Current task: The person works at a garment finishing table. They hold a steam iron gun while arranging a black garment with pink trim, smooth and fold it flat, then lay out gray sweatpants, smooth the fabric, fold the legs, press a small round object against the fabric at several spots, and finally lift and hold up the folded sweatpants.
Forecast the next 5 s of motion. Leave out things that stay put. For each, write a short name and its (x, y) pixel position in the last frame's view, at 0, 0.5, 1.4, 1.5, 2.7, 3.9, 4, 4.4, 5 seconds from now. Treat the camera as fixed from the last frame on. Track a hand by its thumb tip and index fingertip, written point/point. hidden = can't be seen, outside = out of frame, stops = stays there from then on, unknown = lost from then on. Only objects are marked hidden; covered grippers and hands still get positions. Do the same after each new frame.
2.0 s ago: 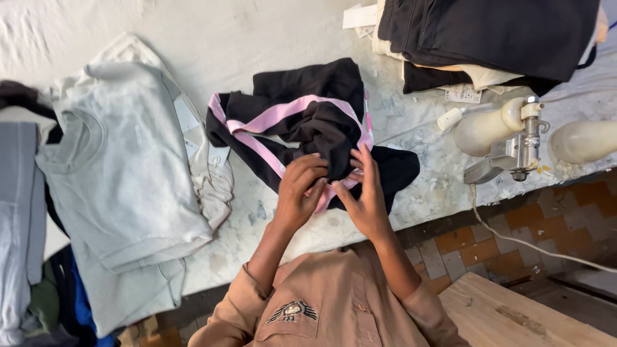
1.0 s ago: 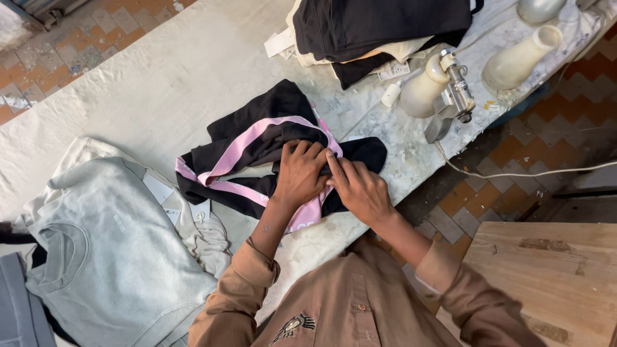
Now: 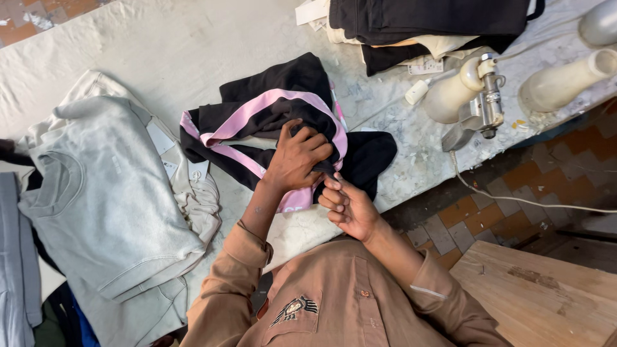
black hoodie with pink trim: (284, 125) (294, 130) (303, 156) (302, 154) (323, 192) (264, 122) (176, 160) outside (267, 231)
left hand: (323, 173)/(326, 153) (326, 170)/(322, 147) (332, 192)/(280, 181) (349, 201)/(298, 181) (376, 281)/(382, 262) unknown
right hand: (338, 175)/(339, 189) (381, 201)/(392, 179) (392, 166)/(401, 159) (383, 167)/(382, 163) (433, 197)/(467, 177) (540, 76)/(576, 48) (519, 23)/outside (522, 181)/(513, 152) (358, 127)/(363, 115)

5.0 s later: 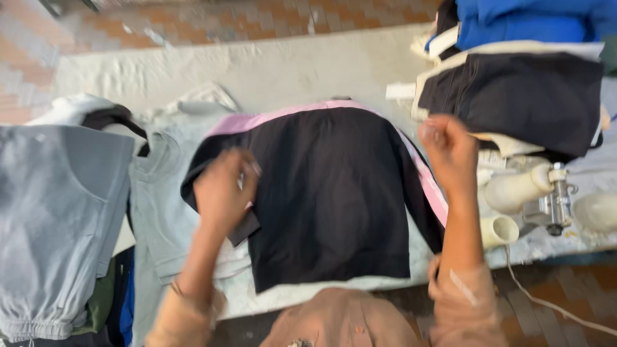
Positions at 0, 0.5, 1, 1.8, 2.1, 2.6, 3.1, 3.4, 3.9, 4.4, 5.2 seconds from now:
black hoodie with pink trim: (328, 193) (326, 183) (329, 189) (326, 191) (312, 194) (308, 202) (313, 198) (316, 194) (317, 190) (317, 191) (328, 200)
left hand: (249, 170)/(248, 168) (275, 264)/(271, 231) (270, 273)/(253, 264) (294, 216)/(301, 213) (231, 174)/(236, 175) (274, 191)/(281, 179) (269, 175)/(267, 160) (268, 157)/(272, 140) (227, 221)/(202, 185) (209, 200)/(202, 197) (264, 180)/(263, 160)
right hand: (423, 133)/(426, 128) (379, 256)/(382, 252) (465, 276)/(450, 284) (295, 298)/(284, 285) (326, 277)/(324, 267) (393, 230)/(400, 221) (370, 142)/(374, 127) (391, 131)/(396, 121) (358, 172)/(367, 151) (269, 235)/(269, 210) (293, 184)/(304, 160)

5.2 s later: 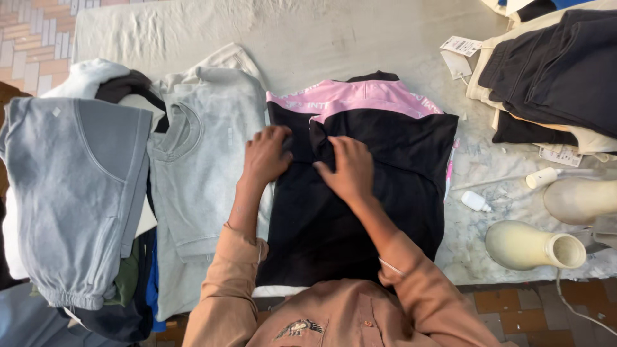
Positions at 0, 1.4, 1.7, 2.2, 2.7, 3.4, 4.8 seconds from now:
black hoodie with pink trim: (357, 183) (361, 200) (362, 202) (371, 190) (364, 187) (361, 197) (354, 211)
left hand: (288, 156)/(289, 134) (268, 279)/(259, 280) (273, 311)/(264, 309) (364, 81)/(333, 89) (347, 118)/(331, 68) (324, 129)/(339, 112) (295, 304)/(293, 305)
right hand: (319, 164)/(334, 138) (451, 304)/(462, 280) (439, 326)/(449, 304) (399, 74)/(405, 87) (406, 115)/(408, 98) (386, 183)/(392, 173) (418, 296)/(416, 287)

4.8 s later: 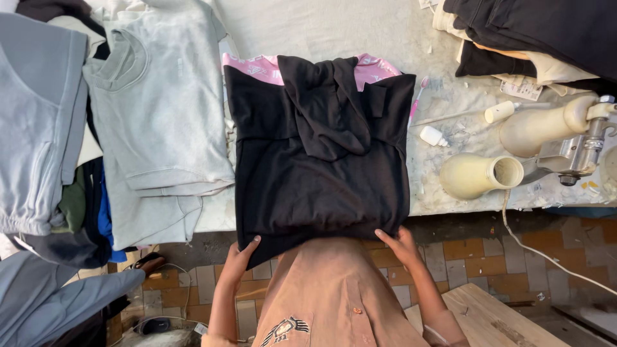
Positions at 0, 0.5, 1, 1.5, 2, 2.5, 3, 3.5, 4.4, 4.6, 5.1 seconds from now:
black hoodie with pink trim: (321, 154) (323, 119) (323, 100) (323, 106) (324, 155) (329, 155) (354, 117) outside stops
gray sweatpants: (37, 116) (37, 116) (37, 116) (37, 116) (37, 116) (37, 116) (37, 116) (37, 116) (37, 116) (37, 116) (19, 103)
left hand: (259, 239)/(259, 242) (215, 109)/(234, 106) (287, 102)/(270, 75) (243, 144)/(243, 118) (242, 209)/(234, 184) (263, 160)/(246, 164) (239, 98)/(254, 90) outside (214, 173)/(193, 166) (114, 187)/(67, 185) (72, 210)/(20, 173)
right hand: (375, 229)/(375, 223) (443, 101)/(431, 101) (353, 94)/(371, 68) (385, 154)/(387, 141) (412, 204)/(406, 196) (386, 156)/(419, 142) (478, 111)/(488, 87) outside (428, 183)/(426, 159) (415, 202)/(416, 180) (336, 214)/(343, 195)

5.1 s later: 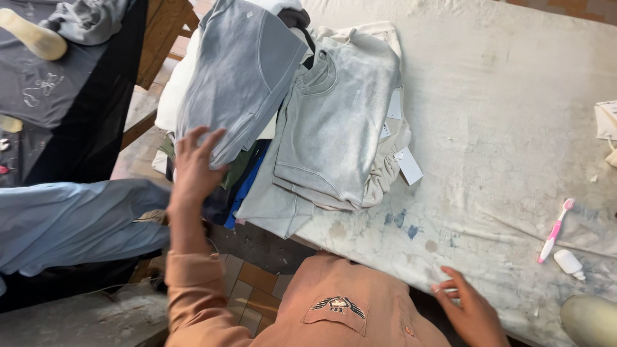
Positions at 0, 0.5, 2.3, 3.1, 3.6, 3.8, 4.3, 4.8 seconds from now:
gray sweatpants: (239, 77) (230, 83) outside (499, 211) (527, 208) (536, 211) outside (475, 139)
left hand: (230, 171)/(219, 128) (187, 141)/(188, 142) (528, 26)/(537, 13) (456, 244)/(459, 222) (484, 312)/(540, 331) (508, 270)/(526, 262) (382, 303)/(395, 293) (342, 205)/(333, 204)
right hand: (437, 288)/(446, 273) (405, 258)/(415, 240) outside (472, 326)/(491, 329) outside outside outside outside

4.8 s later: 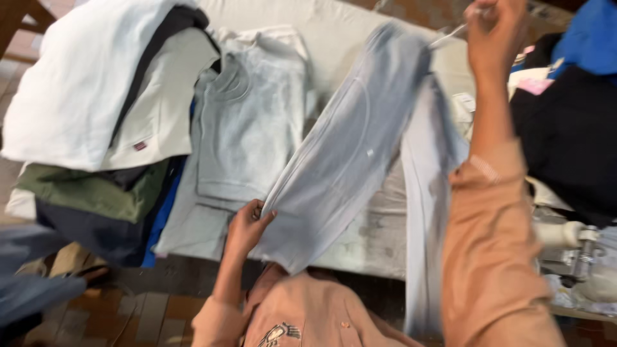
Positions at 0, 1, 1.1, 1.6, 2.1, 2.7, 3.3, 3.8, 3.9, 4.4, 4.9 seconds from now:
gray sweatpants: (386, 135) (364, 154) (355, 163) (355, 168) (354, 164) (371, 152) (363, 162) stops
left hand: (277, 212)/(267, 212) (259, 271)/(243, 284) (269, 293)/(251, 309) (363, 277)/(365, 281) (329, 277)/(321, 277) (369, 73)/(347, 55) (350, 121)/(352, 103) (363, 213)/(350, 196) (376, 204)/(370, 184) (411, 201)/(410, 177) (360, 199)/(343, 185)
right hand: (473, 2)/outside (421, 293)/(419, 282) (408, 315)/(407, 305) (395, 318)/(384, 312) (402, 283)/(398, 281) (415, 99)/(430, 99) (447, 148)/(451, 150) (416, 229)/(422, 218) (414, 231)/(417, 219) (420, 230)/(423, 221) (416, 192)/(427, 185)

